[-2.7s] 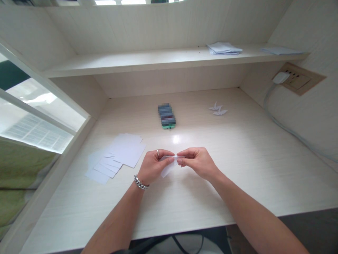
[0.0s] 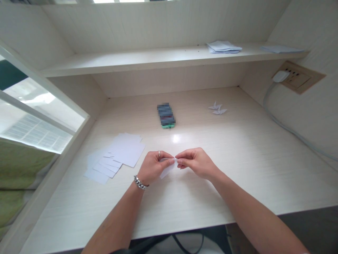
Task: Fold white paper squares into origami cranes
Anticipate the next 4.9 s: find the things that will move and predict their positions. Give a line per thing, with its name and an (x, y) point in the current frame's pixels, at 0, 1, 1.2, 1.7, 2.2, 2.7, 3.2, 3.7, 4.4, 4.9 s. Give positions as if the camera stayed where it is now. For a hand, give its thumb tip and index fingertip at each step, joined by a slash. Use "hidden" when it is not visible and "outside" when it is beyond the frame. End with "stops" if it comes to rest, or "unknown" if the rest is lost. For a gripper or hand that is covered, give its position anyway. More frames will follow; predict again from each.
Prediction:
left hand: (174, 160)/(174, 161) (175, 157)/(174, 161) (175, 157)/(173, 161) (172, 152)/(172, 161) (177, 160)/(174, 161) (174, 158)/(173, 161) (172, 155)/(171, 158) (174, 158)/(173, 160) (177, 158)/(175, 162) (171, 154)/(168, 157)
right hand: (176, 162)/(174, 160) (175, 158)/(175, 160) (175, 159)/(177, 163) (177, 158)/(179, 162) (177, 158)/(180, 163) (178, 159)/(180, 165) (182, 151)/(183, 158) (178, 159)/(180, 163) (176, 160)/(178, 164) (181, 158)/(184, 162)

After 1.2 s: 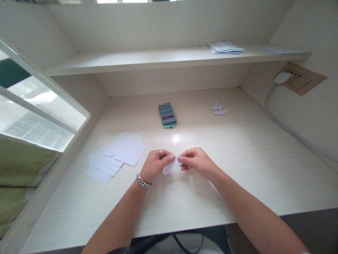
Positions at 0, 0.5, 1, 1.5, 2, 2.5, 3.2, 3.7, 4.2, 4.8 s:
left hand: (176, 156)/(175, 161) (173, 151)/(173, 160) (178, 159)/(175, 161) (175, 157)/(174, 160) (173, 155)/(172, 157) (175, 157)/(174, 160) (178, 158)/(176, 162) (172, 153)/(169, 156) stops
right hand: (176, 158)/(178, 162) (178, 157)/(180, 162) (179, 157)/(181, 162) (179, 159)/(181, 165) (183, 151)/(184, 158) (179, 158)/(181, 162) (177, 159)/(180, 163) (182, 158)/(185, 162) stops

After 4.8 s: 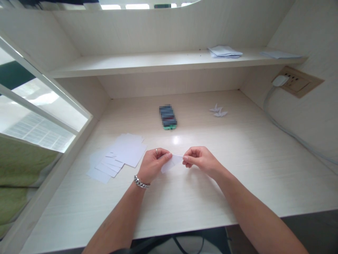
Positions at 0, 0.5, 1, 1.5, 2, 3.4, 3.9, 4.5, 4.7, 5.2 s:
folded white paper square: (171, 163) (171, 162) (173, 168) (171, 167) (173, 169) (173, 164) (184, 160) (177, 160) (178, 161) (178, 165)
left hand: (174, 155)/(172, 157) (173, 154)/(171, 157) (176, 160)/(176, 163) (175, 158)/(175, 161) (177, 159)/(176, 163) (175, 156)/(174, 160) (172, 161)/(173, 164) (177, 155)/(175, 159) (178, 156)/(176, 160) (179, 158)/(177, 162)
right hand: (182, 158)/(184, 161) (183, 156)/(184, 160) (182, 160)/(182, 163) (180, 160)/(181, 164) (181, 161)/(180, 164) (181, 153)/(182, 157) (190, 146)/(192, 151) (178, 156)/(183, 162) (178, 156)/(184, 161) (181, 152)/(182, 154)

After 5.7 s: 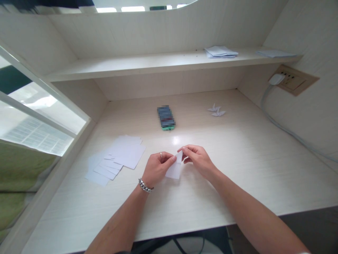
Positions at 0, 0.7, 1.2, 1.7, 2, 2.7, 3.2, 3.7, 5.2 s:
folded white paper square: (175, 167) (180, 156) (177, 159) (175, 165) (175, 166) (172, 166) (170, 166) (170, 166) (170, 158)
left hand: (178, 158)/(176, 162) (174, 158)/(173, 156) (174, 158)/(174, 157) (171, 159)/(173, 156) (173, 159)/(175, 159) (175, 158)/(172, 154) (171, 153)/(171, 151) (174, 157)/(170, 152) (175, 155)/(171, 151)
right hand: (180, 150)/(178, 155) (179, 152)/(180, 152) (180, 153)/(182, 157) (181, 159)/(178, 155) (179, 156)/(177, 160) (176, 161)/(176, 159) (174, 161)/(175, 159) (174, 161)/(175, 160) (175, 157)/(175, 155)

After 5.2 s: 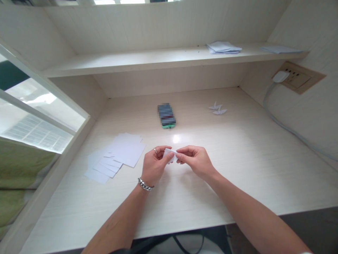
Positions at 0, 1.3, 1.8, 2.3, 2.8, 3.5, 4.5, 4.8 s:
folded white paper square: (170, 156) (169, 156) (171, 158) (171, 162) (170, 157) (169, 154) (173, 160) (173, 162)
left hand: (175, 153)/(171, 149) (173, 151)/(170, 148) (176, 155)/(174, 153) (174, 153)/(173, 158) (173, 152)/(172, 158) (172, 150)/(170, 155) (175, 154)/(174, 160) (175, 152)/(174, 161)
right hand: (175, 155)/(175, 154) (176, 156)/(174, 154) (174, 158)/(174, 161) (174, 158)/(177, 163) stops

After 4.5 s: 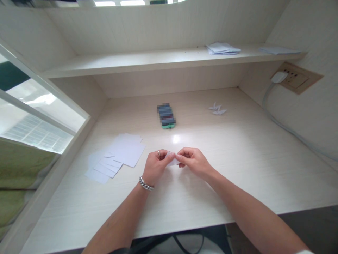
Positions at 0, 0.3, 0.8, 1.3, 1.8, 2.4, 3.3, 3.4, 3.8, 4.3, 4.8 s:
folded white paper square: (173, 160) (173, 162) (171, 156) (170, 156) (173, 160) (172, 161) (170, 157) (171, 158) (177, 165) (161, 154) (174, 162)
left hand: (175, 154)/(174, 160) (175, 152)/(173, 161) (167, 148)/(166, 153) (169, 148)/(168, 153) (173, 151)/(172, 156) (175, 153)/(173, 156) (168, 149)/(165, 152) (169, 149)/(166, 152) (178, 155)/(175, 159) (162, 147)/(159, 150) (174, 152)/(171, 156)
right hand: (175, 156)/(178, 162) (175, 157)/(179, 162) (177, 156)/(181, 161) (177, 155)/(180, 161) (177, 155)/(179, 160) (175, 156)/(176, 160) (178, 156)/(180, 160) (177, 157)/(180, 162) (177, 158)/(178, 162) (184, 159)/(186, 161) (180, 160)/(180, 163)

